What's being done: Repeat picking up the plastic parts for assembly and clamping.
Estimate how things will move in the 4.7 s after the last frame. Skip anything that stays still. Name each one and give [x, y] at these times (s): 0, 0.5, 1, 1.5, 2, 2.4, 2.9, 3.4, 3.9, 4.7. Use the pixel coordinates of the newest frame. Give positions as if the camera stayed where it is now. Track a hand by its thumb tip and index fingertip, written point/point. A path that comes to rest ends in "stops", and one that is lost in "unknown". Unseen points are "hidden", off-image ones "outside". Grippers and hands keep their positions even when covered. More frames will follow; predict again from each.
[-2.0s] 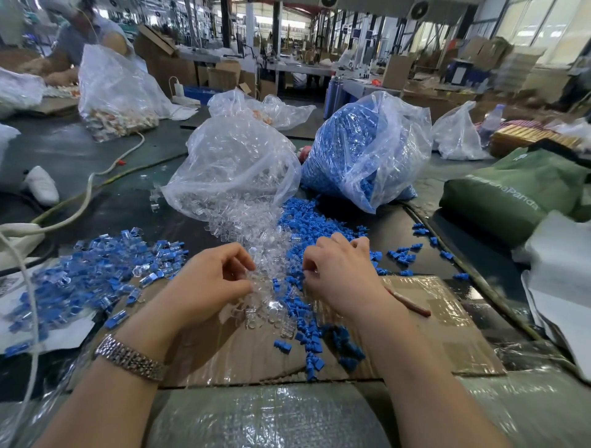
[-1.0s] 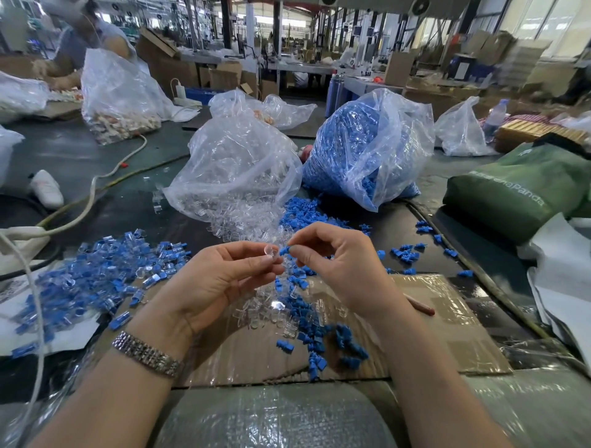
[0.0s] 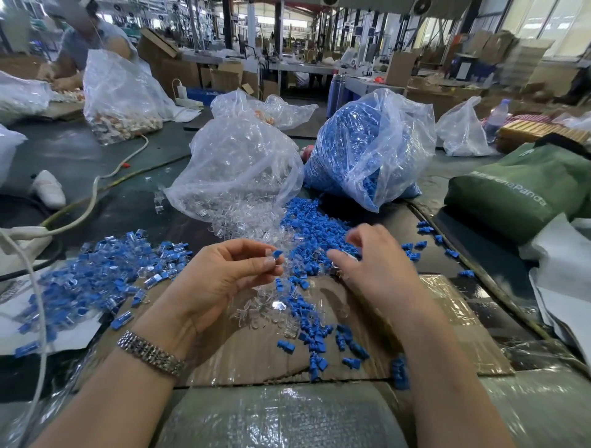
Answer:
metal pliers with taped handle: [362, 297] [362, 279] [322, 260] [294, 266] [292, 256] [357, 271] [402, 302] stops
small blue plastic part: [277, 254] [268, 242] [261, 231] [263, 234] [245, 222] hidden hidden hidden hidden hidden
small clear plastic part: [271, 255] [261, 243] [253, 234] [258, 237] [240, 226] hidden hidden hidden hidden hidden
left hand: [270, 267]/[276, 255] [262, 255]/[265, 244] [258, 245]/[259, 230] [263, 245]/[263, 232] [246, 235]/[244, 226] [239, 262]/[251, 254] [263, 275]/[257, 271] [259, 278]/[262, 274] [256, 273]/[260, 266] [267, 263]/[269, 246]
right hand: [324, 253]/[343, 241] [351, 293]/[372, 293] [310, 267]/[315, 281] [274, 267]/[290, 285] [274, 254]/[300, 279] [349, 277]/[372, 282] [298, 273]/[305, 278] [309, 273]/[310, 273] [311, 266]/[312, 266] [295, 249]/[288, 242]

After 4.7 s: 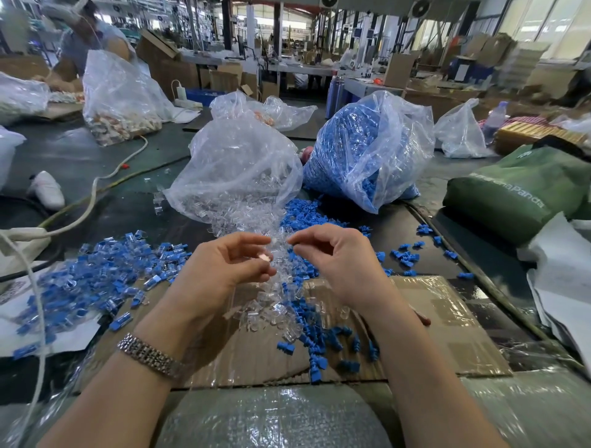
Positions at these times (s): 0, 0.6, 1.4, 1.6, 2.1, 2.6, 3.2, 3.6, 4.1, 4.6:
metal pliers with taped handle: [421, 318] [421, 318] [421, 318] [359, 288] [322, 263] [291, 273] [289, 273] [286, 269] [354, 278] [402, 305]
small blue plastic part: [289, 245] [280, 252] [274, 250] [271, 245] [263, 233] [264, 237] [265, 241] [262, 235] [269, 243] [280, 255]
small clear plastic part: [264, 258] [273, 252] [267, 250] [263, 246] [254, 235] [257, 239] [261, 243] [257, 238] [263, 244] [276, 253]
left hand: [266, 264]/[269, 247] [272, 264]/[277, 253] [267, 263]/[272, 253] [263, 258]/[268, 248] [255, 245]/[262, 232] [258, 249]/[264, 236] [265, 251]/[267, 241] [261, 244]/[261, 232] [265, 252]/[269, 237] [273, 262]/[280, 252]
right hand: [295, 250]/[288, 243] [287, 253]/[285, 248] [318, 253]/[344, 243] [336, 298]/[374, 295] [316, 274]/[312, 281] [283, 282]/[290, 299] [276, 274]/[288, 299] [275, 270]/[286, 294] [349, 285]/[369, 287] [282, 260]/[284, 258]

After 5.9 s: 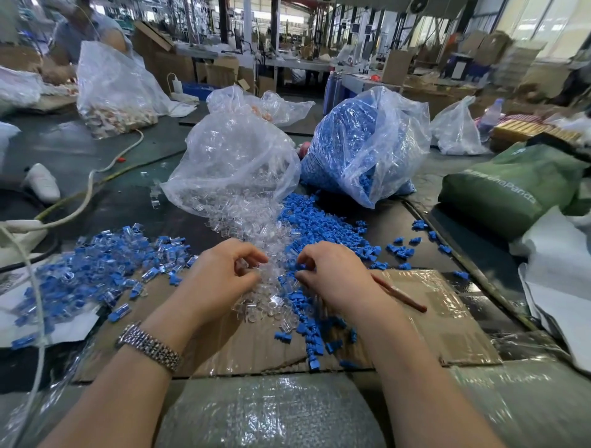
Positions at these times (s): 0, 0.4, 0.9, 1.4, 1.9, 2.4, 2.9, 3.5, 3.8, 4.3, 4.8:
metal pliers with taped handle: [392, 290] [392, 290] [392, 290] [392, 290] [392, 290] [392, 290] [392, 290] [348, 257] [310, 256] [289, 259] [287, 257]
small blue plastic part: hidden hidden hidden [281, 237] [276, 243] [278, 244] [278, 246] [267, 232] [260, 221] [265, 227] [260, 229]
small clear plastic part: hidden hidden hidden [265, 238] [272, 243] [272, 243] [273, 246] [259, 233] [254, 225] [260, 229] [257, 231]
left hand: [259, 274]/[269, 262] [265, 271]/[265, 264] [259, 246]/[260, 245] [261, 245]/[265, 238] [266, 249]/[269, 241] [272, 257]/[276, 247] [273, 254]/[277, 244] [259, 243]/[267, 232] [253, 235]/[260, 223] [260, 239]/[265, 226] [262, 238]/[266, 227]
right hand: [294, 272]/[297, 264] [305, 269]/[301, 262] [295, 252]/[295, 248] [288, 236]/[287, 236] [281, 240]/[281, 240] [282, 243]/[281, 244] [281, 247]/[280, 242] [345, 267]/[358, 279] [296, 270]/[302, 281] [274, 270]/[284, 286] [266, 252]/[282, 289]

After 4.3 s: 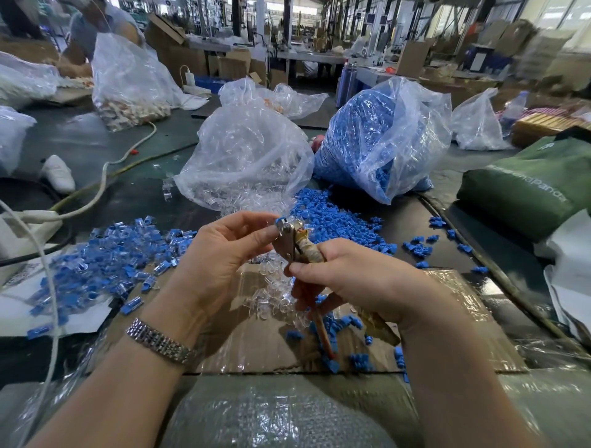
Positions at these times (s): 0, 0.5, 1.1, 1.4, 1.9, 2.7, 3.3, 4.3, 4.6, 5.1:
metal pliers with taped handle: [307, 257] [305, 255] [360, 259] [353, 265] [377, 321] [377, 321] [377, 321] [367, 254] [335, 249] [307, 259]
small blue plastic part: [280, 222] [275, 224] [167, 292] stops
small clear plastic part: [274, 224] [271, 226] [163, 295] stops
small blue plastic part: hidden hidden hidden hidden hidden hidden [293, 240] [280, 227] [270, 216] [277, 223]
small clear plastic part: hidden hidden hidden hidden hidden [278, 248] [283, 240] [273, 230] [265, 220] [272, 227]
left hand: [274, 234]/[279, 221] [275, 234]/[280, 222] [260, 254]/[261, 249] [273, 264]/[269, 258] [263, 256]/[265, 249] [273, 256]/[276, 247] [281, 254]/[289, 241] [272, 240]/[277, 228] [265, 232]/[269, 217] [275, 234]/[276, 221]
right hand: [288, 267]/[298, 283] [280, 248]/[296, 287] [346, 263]/[374, 276] [330, 271]/[368, 275] [308, 263]/[309, 263] [309, 241]/[309, 241] [298, 240]/[298, 240] [362, 268]/[377, 275] [319, 263]/[312, 272] [287, 267]/[292, 283]

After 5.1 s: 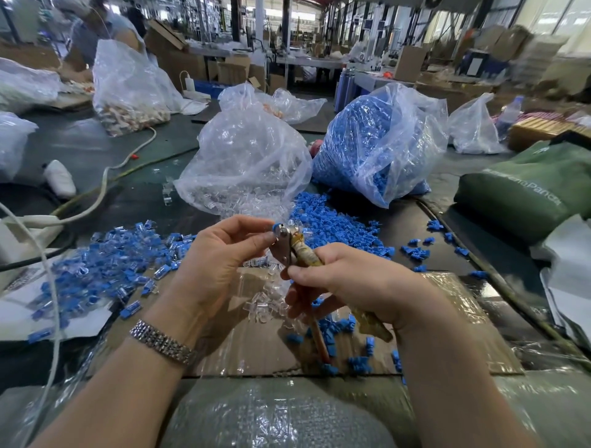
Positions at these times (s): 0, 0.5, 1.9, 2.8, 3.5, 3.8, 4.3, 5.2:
metal pliers with taped handle: [306, 262] [301, 257] [405, 298] [405, 298] [405, 298] [387, 287] [364, 272] [310, 257]
small blue plastic part: hidden hidden hidden [285, 256] [287, 253] [291, 251] [280, 236] [267, 220]
small clear plastic part: hidden hidden hidden [280, 252] [282, 253] [285, 251] [274, 238] [259, 224]
left hand: [274, 238]/[275, 225] [271, 236]/[274, 223] [275, 268]/[281, 264] [282, 254]/[279, 259] [284, 265]/[289, 251] [283, 262]/[291, 250] [273, 249]/[278, 238] [261, 234]/[266, 221]
right hand: [286, 271]/[291, 286] [280, 254]/[291, 286] [308, 266]/[310, 266] [292, 253]/[288, 250] [295, 250]/[290, 249] [298, 243]/[299, 235] [344, 288]/[376, 293] [297, 263]/[307, 288]

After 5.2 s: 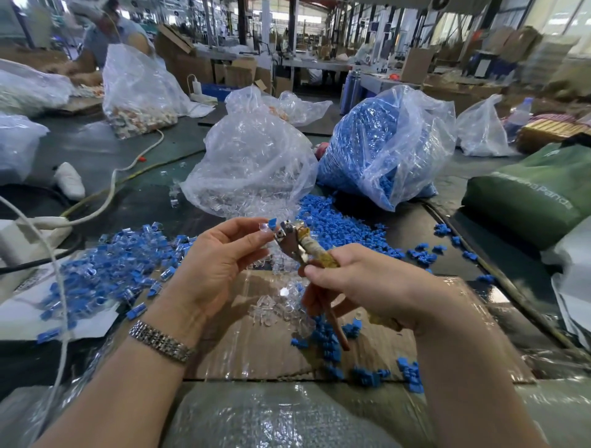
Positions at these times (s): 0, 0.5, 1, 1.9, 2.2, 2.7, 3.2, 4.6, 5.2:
metal pliers with taped handle: [316, 261] [310, 265] [341, 240] [424, 309] [424, 309] [424, 309] [424, 309] [365, 277] [339, 258]
small blue plastic part: [272, 224] [278, 232] [231, 225] hidden hidden hidden hidden hidden hidden
small clear plastic part: [265, 227] [274, 235] [227, 228] hidden hidden hidden hidden hidden hidden
small blue plastic part: hidden hidden hidden hidden hidden hidden [302, 243] [292, 245] [276, 224]
small clear plastic part: hidden hidden hidden hidden hidden hidden [286, 244] [285, 245] [272, 229]
left hand: [266, 237]/[272, 224] [277, 242]/[280, 231] [232, 233]/[232, 226] [280, 267]/[285, 258] [284, 270]/[285, 265] [274, 268]/[274, 264] [279, 255]/[281, 241] [282, 258]/[288, 244] [268, 238]/[272, 223]
right hand: [303, 267]/[312, 292] [293, 266]/[309, 290] [323, 244]/[337, 262] [325, 258]/[324, 261] [320, 268]/[315, 270] [309, 266]/[318, 268] [305, 249]/[304, 242] [341, 285]/[383, 282] [322, 267]/[321, 284]

